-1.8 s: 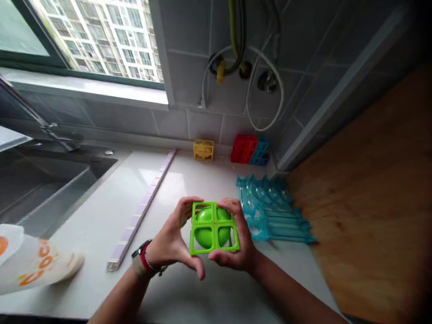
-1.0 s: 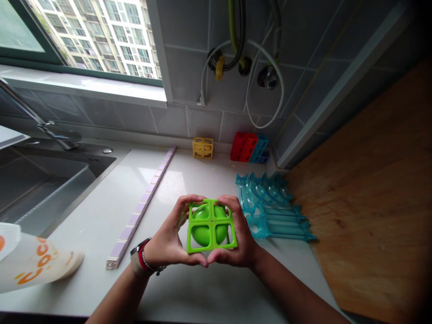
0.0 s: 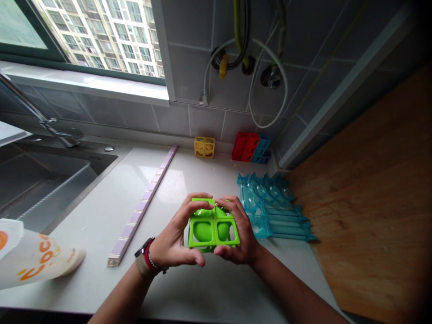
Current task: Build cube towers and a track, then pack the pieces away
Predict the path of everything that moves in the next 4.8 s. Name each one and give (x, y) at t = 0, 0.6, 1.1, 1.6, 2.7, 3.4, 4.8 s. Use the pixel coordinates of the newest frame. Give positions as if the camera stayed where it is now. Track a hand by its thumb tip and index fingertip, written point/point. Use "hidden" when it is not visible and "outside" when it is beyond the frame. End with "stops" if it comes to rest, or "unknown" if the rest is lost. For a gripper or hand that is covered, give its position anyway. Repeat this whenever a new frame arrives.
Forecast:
green block of cubes: (213, 225) (212, 224) (210, 216) (199, 206) (200, 216) (204, 222) (203, 224)
left hand: (202, 274)/(212, 211) (209, 253)/(213, 217) (213, 238)/(207, 198) (193, 197)/(199, 191) (200, 203)/(200, 198) (205, 209)/(205, 205) (207, 213)/(209, 210)
right hand: (214, 258)/(215, 203) (211, 258)/(215, 204) (229, 203)/(212, 197) (219, 208)/(213, 199) (200, 245)/(219, 190) (201, 250)/(219, 200) (201, 250)/(218, 202)

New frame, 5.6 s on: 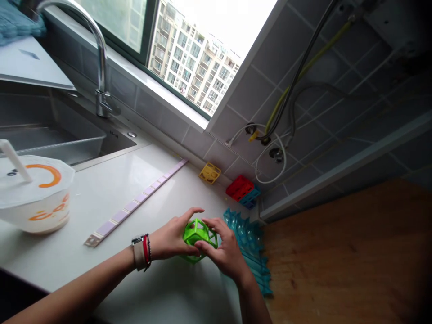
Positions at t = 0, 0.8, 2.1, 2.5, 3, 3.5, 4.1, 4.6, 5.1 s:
green block of cubes: (198, 239) (217, 191) (228, 170) (229, 172) (225, 178) (221, 183) (221, 183) (219, 185) (223, 181)
left hand: (203, 250)/(205, 212) (193, 232)/(197, 212) (191, 240)/(194, 230) stops
right hand: (196, 245)/(199, 222) (216, 189)/(217, 180) (229, 170)/(229, 161) (229, 172)/(230, 164) (225, 175)/(226, 170) (219, 179)/(219, 170) (216, 175)/(217, 171) (216, 178)/(217, 170) (229, 176)/(232, 170)

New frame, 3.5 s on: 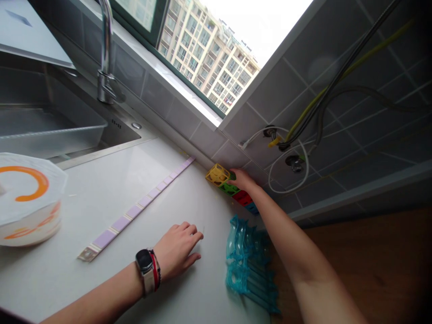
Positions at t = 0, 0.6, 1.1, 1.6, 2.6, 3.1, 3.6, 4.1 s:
red cube: hidden hidden hidden hidden (249, 187) (248, 192) stops
right hand: (227, 182)/(228, 172) (224, 177)/(225, 173) (224, 181)/(226, 172) (239, 181)/(243, 173) (245, 194)/(251, 178) (243, 197)/(248, 186) (244, 205)/(246, 195) (243, 201)/(245, 191)

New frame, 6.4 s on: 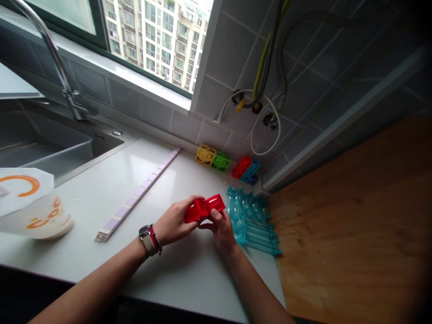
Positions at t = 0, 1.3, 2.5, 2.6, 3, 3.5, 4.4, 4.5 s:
red cube: (217, 204) (238, 207) (242, 208) (242, 209) (228, 209) (219, 208) stops
red cube: (203, 209) (181, 195) (185, 199) (185, 199) (182, 196) (180, 196) (199, 232) (198, 236)
red cube: (191, 214) (181, 213) (186, 216) (187, 216) (184, 213) (182, 214) (191, 230) (188, 237)
left hand: (202, 219)/(207, 203) (184, 185)/(194, 190) (193, 193)/(194, 195) (193, 192)/(195, 195) (189, 188)/(190, 191) (176, 185)/(189, 189) (202, 246)/(214, 206) (202, 232)/(214, 206)
right hand: (212, 210)/(207, 206) (206, 224)/(200, 215) (205, 225)/(199, 215) (204, 225)/(199, 214) (200, 222)/(209, 204) (194, 226)/(207, 201) (189, 248)/(205, 219) (191, 253)/(203, 227)

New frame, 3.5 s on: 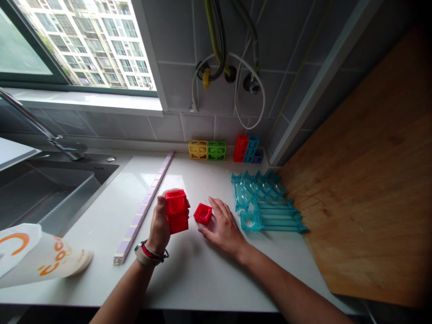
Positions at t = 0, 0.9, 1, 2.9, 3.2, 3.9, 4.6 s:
red cube: (203, 213) (203, 213) (203, 213) (203, 213) (203, 213) (178, 179) (172, 176)
red cube: (176, 202) (204, 233) (204, 238) hidden hidden (224, 171) (224, 171)
red cube: (178, 222) (189, 236) (187, 245) (215, 250) (214, 249) (197, 223) (198, 224)
left hand: (159, 196)/(182, 194) (195, 256)/(209, 204) (190, 242)/(209, 204) unknown
right hand: (201, 227)/(207, 199) (192, 255)/(201, 221) (192, 262)/(200, 232) (225, 268)/(219, 248) (223, 268)/(219, 245) (203, 237)/(200, 211) (204, 228)/(202, 216)

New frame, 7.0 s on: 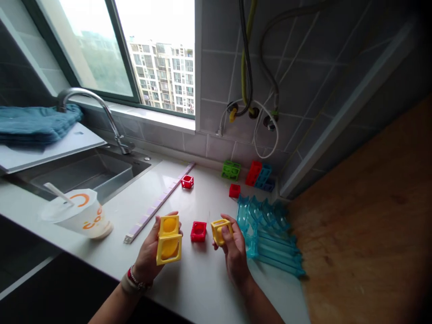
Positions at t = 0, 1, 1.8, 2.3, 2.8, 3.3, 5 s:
yellow cube: (221, 231) (235, 184) stops
yellow cube: (169, 249) (179, 256) (196, 228) stops
yellow cube: (169, 226) (167, 234) (162, 235) (167, 214) (186, 176) stops
yellow cube: hidden (167, 257) (163, 254) (160, 261) (154, 257) (156, 278) (203, 205)
left hand: (162, 215)/(177, 211) (157, 225)/(171, 221) (149, 227)/(163, 220) (141, 235)/(163, 221) (141, 234)/(165, 231) (153, 242)/(172, 245) (173, 217)/(169, 207)
right hand: (224, 226)/(222, 216) (199, 221)/(202, 212) (190, 241)/(186, 204) (160, 213)/(157, 202) (181, 181)/(186, 169) (162, 306)/(152, 267) (223, 161)/(226, 156)

